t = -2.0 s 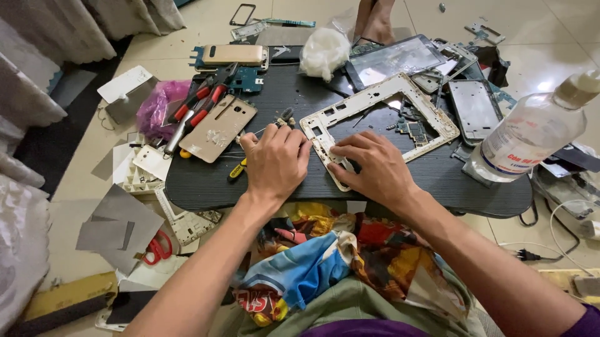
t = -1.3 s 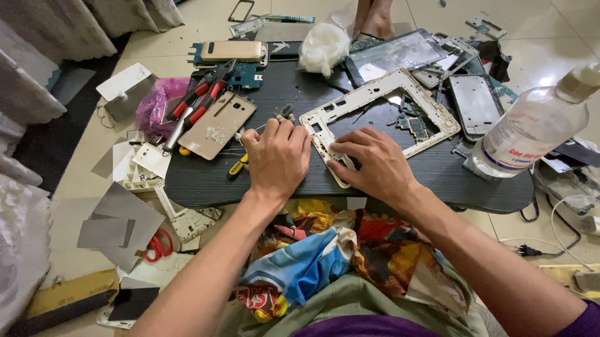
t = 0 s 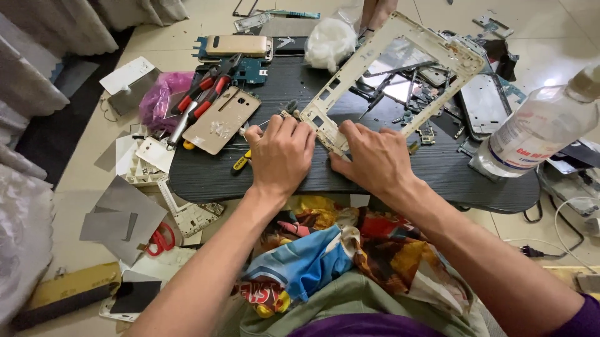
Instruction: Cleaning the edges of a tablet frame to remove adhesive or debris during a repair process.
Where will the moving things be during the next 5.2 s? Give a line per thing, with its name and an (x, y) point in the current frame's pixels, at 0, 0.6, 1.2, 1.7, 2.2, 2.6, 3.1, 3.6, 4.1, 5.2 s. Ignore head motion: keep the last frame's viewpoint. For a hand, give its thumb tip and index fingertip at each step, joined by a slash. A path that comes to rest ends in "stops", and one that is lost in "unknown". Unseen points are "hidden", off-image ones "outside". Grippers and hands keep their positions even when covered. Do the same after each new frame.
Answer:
white tablet frame: (392, 92) (392, 89) (393, 90) (393, 90) (391, 96) (384, 104) (374, 116) stops
right hand: (333, 153)/(345, 133) (335, 154)/(345, 136) (335, 152)/(345, 136) (337, 152)/(346, 136) (335, 153)/(347, 135) (333, 151)/(347, 136) (366, 132)/(354, 126) (365, 128)/(360, 118) (379, 126)/(378, 116) (365, 149)/(363, 137)

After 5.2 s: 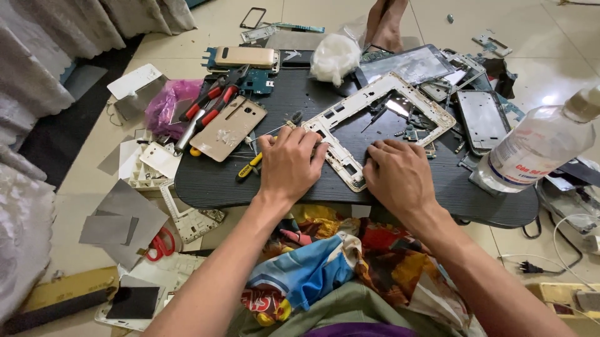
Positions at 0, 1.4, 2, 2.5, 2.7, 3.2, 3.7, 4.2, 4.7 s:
white tablet frame: (378, 129) (378, 129) (378, 129) (378, 129) (378, 129) (378, 129) (380, 127) (395, 125) (392, 126)
left hand: (325, 143)/(319, 141) (323, 144)/(317, 141) (323, 143)/(316, 141) (320, 147)/(315, 145) (312, 148)/(306, 148) (318, 151)/(311, 148) (323, 139)/(318, 140) (293, 131)/(295, 128) (311, 155)/(312, 151)
right hand: (368, 160)/(367, 148) (367, 140)/(373, 120) (361, 140)/(361, 132) (311, 120)/(312, 112) (237, 122)/(234, 115) (254, 108)/(250, 99) (344, 169)/(354, 154) (352, 158)/(361, 151) (358, 142)/(363, 141)

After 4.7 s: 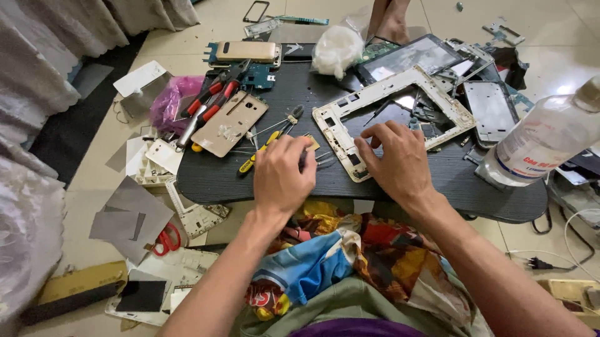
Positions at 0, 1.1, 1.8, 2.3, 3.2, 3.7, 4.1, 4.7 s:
white tablet frame: (393, 121) (390, 127) (391, 126) (390, 128) (397, 135) (384, 129) stops
flat metal scraper tool: (324, 161) (328, 171) (328, 168) (328, 170) (268, 174) (272, 187) (272, 185) (328, 177)
gray precision screwdriver: (303, 159) (278, 147) stops
left hand: (310, 151)/(312, 147) (335, 146)/(332, 145) (335, 147)/(334, 147) (333, 146)/(331, 147) (342, 148)/(334, 145) (345, 154)/(339, 150) (342, 157)/(341, 152) (335, 154)/(339, 148)
right hand: (357, 137)/(363, 137) (342, 172)/(358, 156) (342, 171)/(358, 157) (341, 169)/(359, 158) (335, 179)/(355, 165) (342, 175)/(358, 157) stops

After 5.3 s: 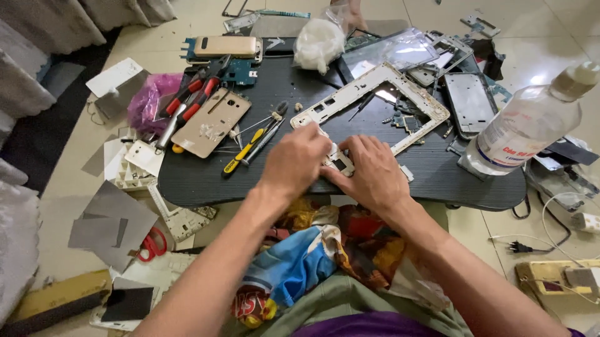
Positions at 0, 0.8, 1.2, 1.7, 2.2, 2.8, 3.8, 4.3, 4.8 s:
white tablet frame: (370, 119) (372, 119) (371, 119) (370, 120) (365, 117) (341, 118) (348, 133) stops
flat metal scraper tool: hidden hidden hidden hidden hidden (294, 131) (285, 162) (281, 176) hidden
left hand: (334, 154)/(320, 150) (322, 140)/(316, 144) (324, 146)/(318, 149) (325, 146)/(319, 147) (303, 134)/(303, 136) (293, 132)/(295, 135) (313, 147)/(307, 152) (290, 132)/(287, 134) (307, 139)/(306, 138)
right hand: (324, 167)/(343, 148) (324, 164)/(340, 148) (327, 162)/(341, 147) (327, 164)/(342, 148) (335, 171)/(349, 147) (377, 173)/(361, 155) (316, 172)/(324, 147) (317, 170)/(324, 145) (317, 169)/(330, 139)

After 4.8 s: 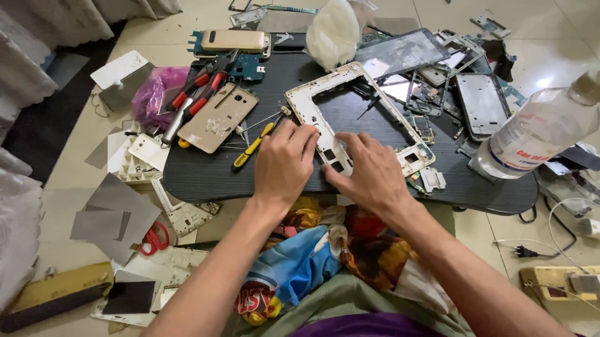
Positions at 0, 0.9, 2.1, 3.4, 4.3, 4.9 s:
white tablet frame: (360, 126) (362, 125) (362, 127) (366, 120) (364, 115) (364, 115)
flat metal scraper tool: hidden hidden hidden hidden (285, 158) (287, 144)
left hand: (318, 136)/(316, 135) (325, 142)/(322, 145) (304, 122)/(304, 124) (302, 131)/(304, 129) (257, 131)/(253, 128) (297, 150)/(292, 146)
right hand: (326, 166)/(340, 136) (329, 159)/(341, 136) (332, 156)/(342, 137) (339, 154)/(347, 127) (365, 162)/(371, 145) (413, 171)/(407, 154)

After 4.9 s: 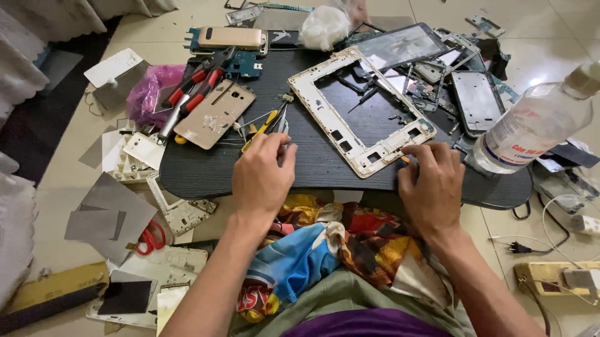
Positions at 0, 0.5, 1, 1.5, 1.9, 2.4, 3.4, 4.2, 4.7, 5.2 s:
white tablet frame: (361, 112) (359, 114) (339, 119) (341, 119) (341, 119) (341, 119) (343, 119) (349, 106) (403, 66) (387, 104)
flat metal scraper tool: (284, 142) (286, 145) (294, 147) (294, 147) (299, 145) (300, 147) (303, 150) (285, 139) (260, 144) (281, 127)
left hand: (294, 148)/(289, 144) (290, 151)/(289, 138) (297, 154)/(298, 144) (292, 151)/(296, 144) (312, 143)/(301, 162) (314, 145)/(300, 165) (320, 158)/(301, 163) (310, 146)/(302, 144) (279, 132)/(281, 134) (295, 131)/(287, 126)
right hand: (410, 168)/(404, 151) (393, 132)/(410, 113) (401, 126)/(400, 122) (404, 118)/(401, 112) (383, 123)/(377, 116) (343, 149)/(351, 148) (410, 129)/(397, 120) (394, 122)/(393, 120) (452, 106)/(445, 106) (434, 119)/(429, 121)

